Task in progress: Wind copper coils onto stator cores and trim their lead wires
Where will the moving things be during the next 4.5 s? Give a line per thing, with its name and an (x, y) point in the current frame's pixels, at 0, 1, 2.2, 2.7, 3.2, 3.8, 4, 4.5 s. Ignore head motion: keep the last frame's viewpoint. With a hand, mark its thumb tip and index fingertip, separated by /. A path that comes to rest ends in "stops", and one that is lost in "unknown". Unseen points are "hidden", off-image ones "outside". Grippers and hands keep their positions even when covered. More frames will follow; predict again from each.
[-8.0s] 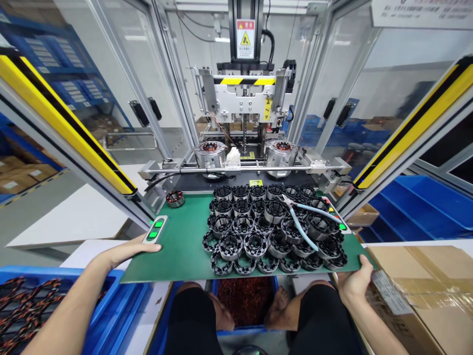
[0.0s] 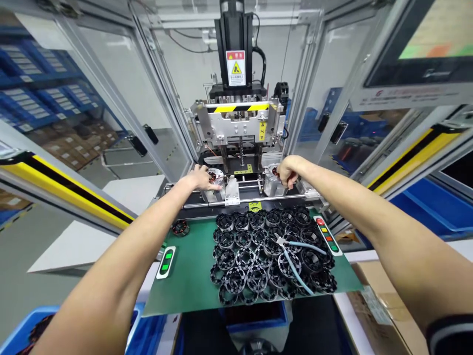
copper-wound stator: (212, 177) (169, 314) (188, 270) stops
copper-wound stator: (277, 173) (200, 229) (193, 249) stops
bare steel stator core with black insulator: hidden hidden (266, 276) outside (281, 288) (281, 161) (282, 166) (281, 165)
bare steel stator core with black insulator: hidden hidden (226, 278) (234, 354) (224, 325) (198, 328) (187, 330) (195, 332)
left hand: (223, 190)/(211, 183) (179, 327)/(169, 333) (238, 302)/(233, 298) outside outside/(219, 350) (189, 320)/(198, 309) (180, 324)/(189, 310) (189, 327)/(197, 308)
right hand: (281, 195)/(284, 188) (204, 249)/(208, 241) (264, 299)/(265, 292) outside/(264, 317) (282, 308)/(265, 260) (279, 172)/(278, 157) (277, 175)/(277, 163) (284, 173)/(278, 162)

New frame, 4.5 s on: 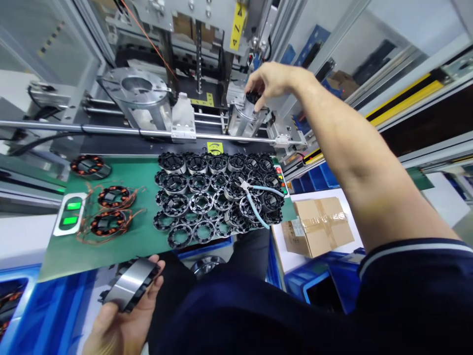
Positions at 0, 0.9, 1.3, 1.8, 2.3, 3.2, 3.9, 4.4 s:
bare steel stator core with black insulator: (253, 97) (249, 106) (249, 106) (249, 106) (249, 106) (249, 106) (249, 106) (231, 84)
bare steel stator core with black insulator: (132, 284) (164, 256) (177, 267) (127, 53) (148, 68) (121, 81) (142, 86) (142, 86)
left hand: (118, 287)/(132, 261) (100, 281)/(152, 241) (118, 326)/(160, 238) (40, 242)/(26, 238) (51, 234)/(34, 232) (57, 236)/(45, 236) (55, 240)/(46, 240) (71, 239)/(78, 230)

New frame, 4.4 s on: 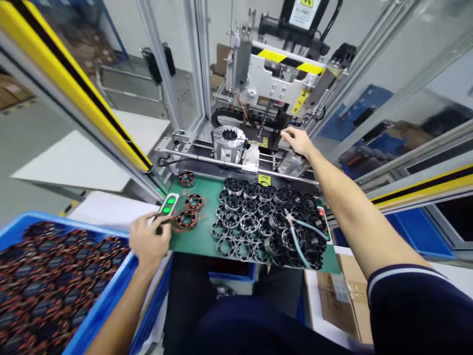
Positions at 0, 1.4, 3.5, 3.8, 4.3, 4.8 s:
copper-wound stator: (186, 220) (218, 334) (230, 339) (231, 327) (226, 326) hidden
left hand: (165, 223)/(168, 218) (237, 349)/(228, 318) outside/(237, 313) (228, 335)/(237, 314) (236, 342)/(233, 318) unknown
right hand: (278, 132)/(280, 136) (335, 241)/(328, 232) outside outside stops

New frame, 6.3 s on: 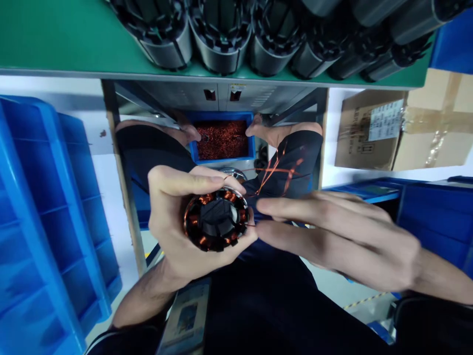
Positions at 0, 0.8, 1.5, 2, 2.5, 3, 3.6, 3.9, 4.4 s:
copper-wound stator: (216, 219) (228, 237) (237, 232) (240, 215) (257, 233) (263, 228) (162, 222) (118, 224) outside
left hand: (266, 231)/(232, 186) (270, 254)/(251, 208) (261, 227)/(254, 210) (225, 202)/(244, 248) (283, 237)/(278, 236) (266, 225)/(281, 238) (171, 221)/(188, 203) (114, 231)/(129, 201) outside
right hand: (297, 274)/(276, 223) (270, 257)/(257, 224) (251, 212)/(233, 202) (269, 225)/(283, 242) (278, 248)/(305, 252) (284, 255)/(289, 250) (224, 191)/(244, 193) unknown

